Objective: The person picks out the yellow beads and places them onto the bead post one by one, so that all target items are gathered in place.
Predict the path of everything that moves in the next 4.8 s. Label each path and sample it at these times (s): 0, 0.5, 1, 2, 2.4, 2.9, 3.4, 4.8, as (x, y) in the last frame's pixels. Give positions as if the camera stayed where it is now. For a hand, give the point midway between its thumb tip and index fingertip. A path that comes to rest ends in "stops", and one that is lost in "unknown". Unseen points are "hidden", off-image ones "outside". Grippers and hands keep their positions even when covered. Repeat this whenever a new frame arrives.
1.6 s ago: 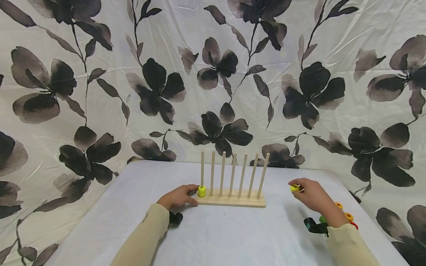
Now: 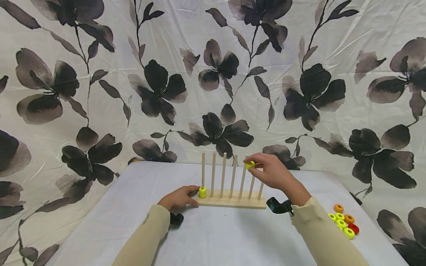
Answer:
yellow bead: (250, 164) (237, 158) (225, 152) (210, 148) (206, 149) (204, 150) (203, 151) (203, 186)
right hand: (240, 165) (228, 159) (217, 153) (202, 150) (199, 149) (196, 151) (197, 153) (212, 156)

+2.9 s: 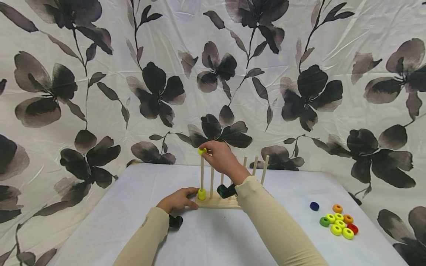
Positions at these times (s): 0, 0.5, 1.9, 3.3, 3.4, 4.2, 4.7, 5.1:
yellow bead: (202, 151) (202, 152) (202, 188) stops
right hand: (195, 152) (195, 154) (210, 158) (257, 172) (262, 175) (287, 191) (304, 200) (312, 209)

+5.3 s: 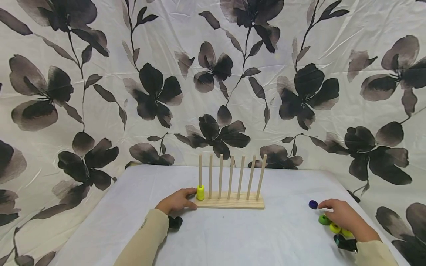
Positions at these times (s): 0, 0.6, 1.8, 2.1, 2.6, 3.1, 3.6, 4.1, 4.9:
yellow bead: hidden (329, 213) (324, 206) (319, 202) (308, 195) (297, 189) (287, 187) (273, 180) (251, 170)
right hand: (313, 210) (317, 214) (311, 205) (306, 202) (297, 197) (286, 189) (277, 189) (265, 183) (243, 172)

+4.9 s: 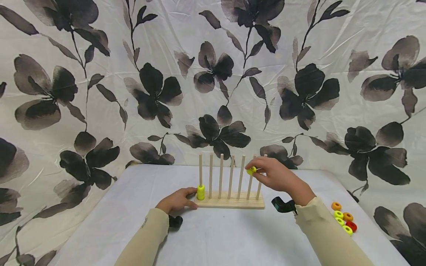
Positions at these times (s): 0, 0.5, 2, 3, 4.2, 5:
yellow bead: (252, 170) (240, 165) (217, 154) (206, 153) (200, 153) (201, 184)
right hand: (243, 172) (232, 166) (210, 156) (198, 152) (194, 153) (198, 154)

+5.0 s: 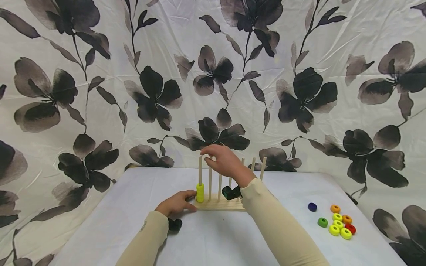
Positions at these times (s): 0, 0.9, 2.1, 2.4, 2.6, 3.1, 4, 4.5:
right hand: (198, 157) (217, 162) (257, 174) (264, 176) (270, 178) (289, 188) (318, 214) (323, 222)

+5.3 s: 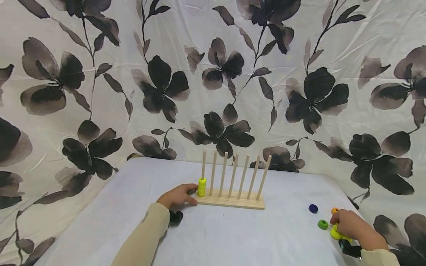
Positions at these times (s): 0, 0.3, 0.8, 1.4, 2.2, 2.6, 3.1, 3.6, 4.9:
yellow bead: hidden (337, 226) (337, 225) (330, 212) (306, 196) (295, 192) (287, 183) (281, 175) (261, 162)

